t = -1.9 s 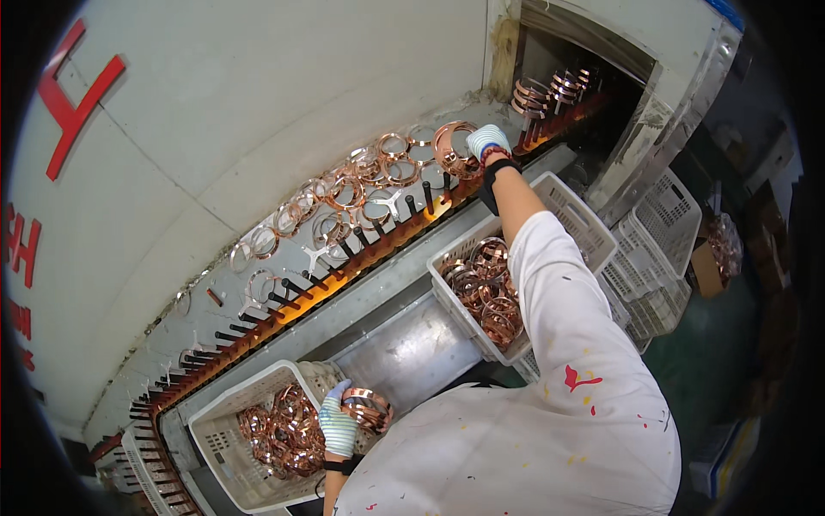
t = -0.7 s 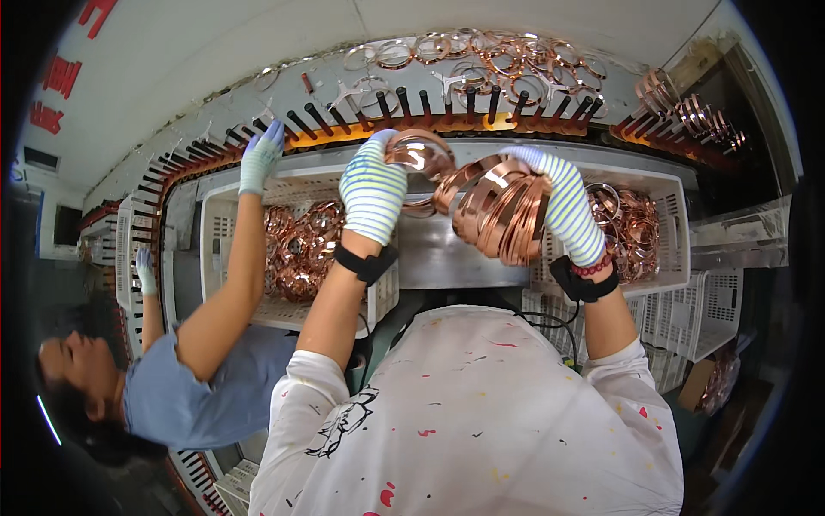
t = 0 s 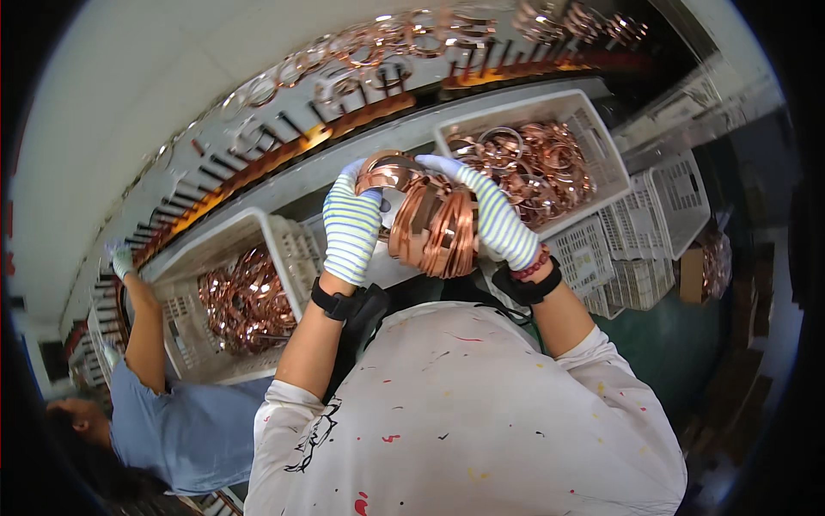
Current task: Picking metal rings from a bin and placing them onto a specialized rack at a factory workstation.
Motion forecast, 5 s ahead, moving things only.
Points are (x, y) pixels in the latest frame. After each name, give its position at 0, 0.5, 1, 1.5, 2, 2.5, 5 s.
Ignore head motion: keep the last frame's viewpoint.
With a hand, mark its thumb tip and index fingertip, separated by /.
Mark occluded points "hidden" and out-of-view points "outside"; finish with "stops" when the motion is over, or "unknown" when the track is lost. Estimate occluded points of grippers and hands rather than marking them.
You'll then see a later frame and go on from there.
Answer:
small bunch of copper rings: (388, 178) (501, 144) hidden hidden hidden hidden hidden
large bunch of copper rings: (434, 226) (518, 189) (513, 211) (513, 224) stops
bunch of copper rings: hidden hidden (364, 49) (343, 29) (357, 70) (402, 51) (488, 7)
left hand: (376, 184)/(375, 167) (491, 183)/(479, 160) (350, 39)/(351, 71) (359, 18)/(363, 24) (341, 65)/(331, 72) (395, 26)/(384, 27) (553, 168)/(550, 147)
right hand: (442, 211)/(428, 161) (523, 174)/(523, 157) (519, 214)/(503, 178) (566, 193)/(558, 180) (569, 193)/(563, 182) (567, 192)/(560, 181) outside

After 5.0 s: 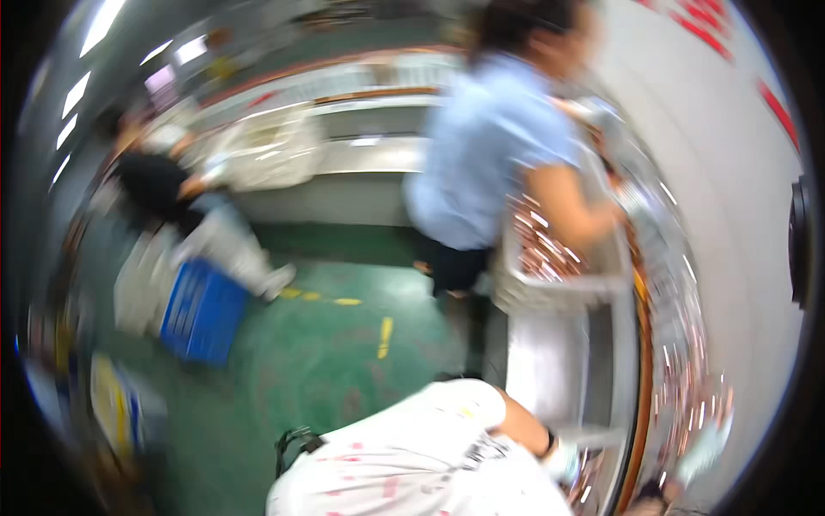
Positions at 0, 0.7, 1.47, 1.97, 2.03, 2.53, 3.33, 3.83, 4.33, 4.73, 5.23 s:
bunch of copper rings: (690, 419) (629, 403) (626, 434) (581, 432) (565, 433) hidden hidden hidden hidden hidden hidden
bunch of copper rings: hidden hidden (667, 296) (695, 318) (687, 314) (668, 273) (669, 385) (712, 393) (548, 391) stops
bunch of copper rings: hidden hidden hidden (682, 414) (682, 414) (667, 374) (651, 462) outside (640, 477) (677, 510) (656, 457)
left hand: (545, 472)/(561, 473) (609, 420)/(619, 410) (672, 275)/(664, 272) (711, 296)/(706, 296) (696, 300)/(685, 297) (672, 253)/(675, 248) (682, 357)/(675, 356) (725, 357)/(733, 358) (565, 371)/(570, 387) (554, 372)/(570, 379) (561, 367)/(571, 380)
right hand: (716, 428)/(722, 411) (629, 413)/(618, 412) (620, 446)/(606, 439) (588, 455)/(580, 458) (571, 455)/(562, 459) (685, 369)/(678, 378) (649, 472)/(648, 474) unknown

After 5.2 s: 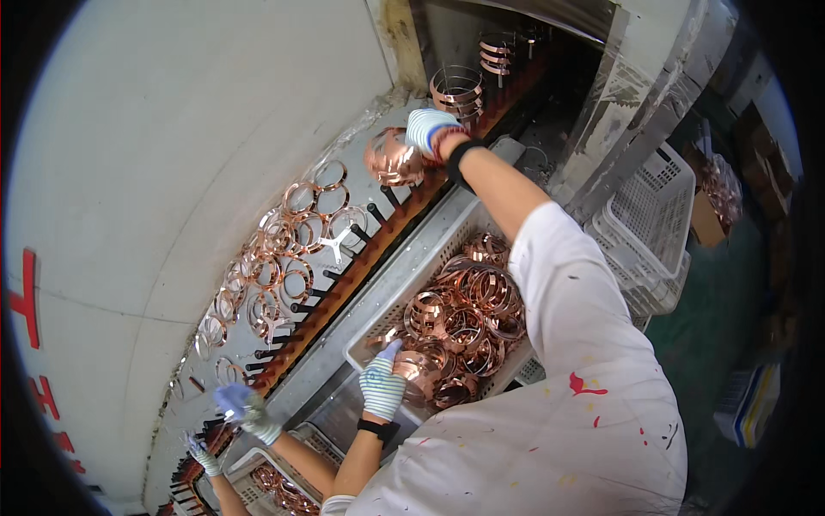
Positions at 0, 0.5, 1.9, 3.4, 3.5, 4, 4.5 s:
bunch of copper rings: (394, 157) (485, 96) (450, 160) (492, 248) (493, 248) (498, 254) (498, 254)
small stack of copper rings: hidden hidden hidden (378, 173) (378, 173) (348, 210) (428, 340)
stack of copper rings: hidden hidden hidden (441, 102) (441, 102) (441, 102) (387, 165)
left hand: (397, 365)/(399, 343) (408, 357)/(414, 334) (406, 346)/(404, 327) (408, 237)/(402, 220) (368, 219)/(360, 206) (324, 207)/(321, 201) (411, 332)/(408, 311)
right hand: (413, 138)/(415, 135) (501, 71)/(499, 70) (456, 119)/(454, 109) (507, 276)/(501, 251) (514, 276)/(508, 252) (490, 222)/(487, 200) (414, 159)/(413, 155)

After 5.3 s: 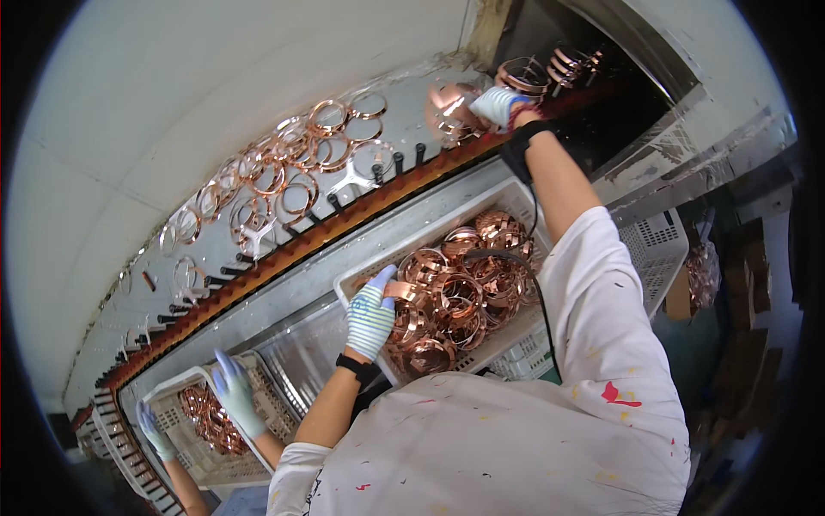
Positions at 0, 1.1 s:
stack of copper rings: (454, 112) (506, 95)
right hand: (485, 121)/(481, 115) (529, 68)/(526, 54)

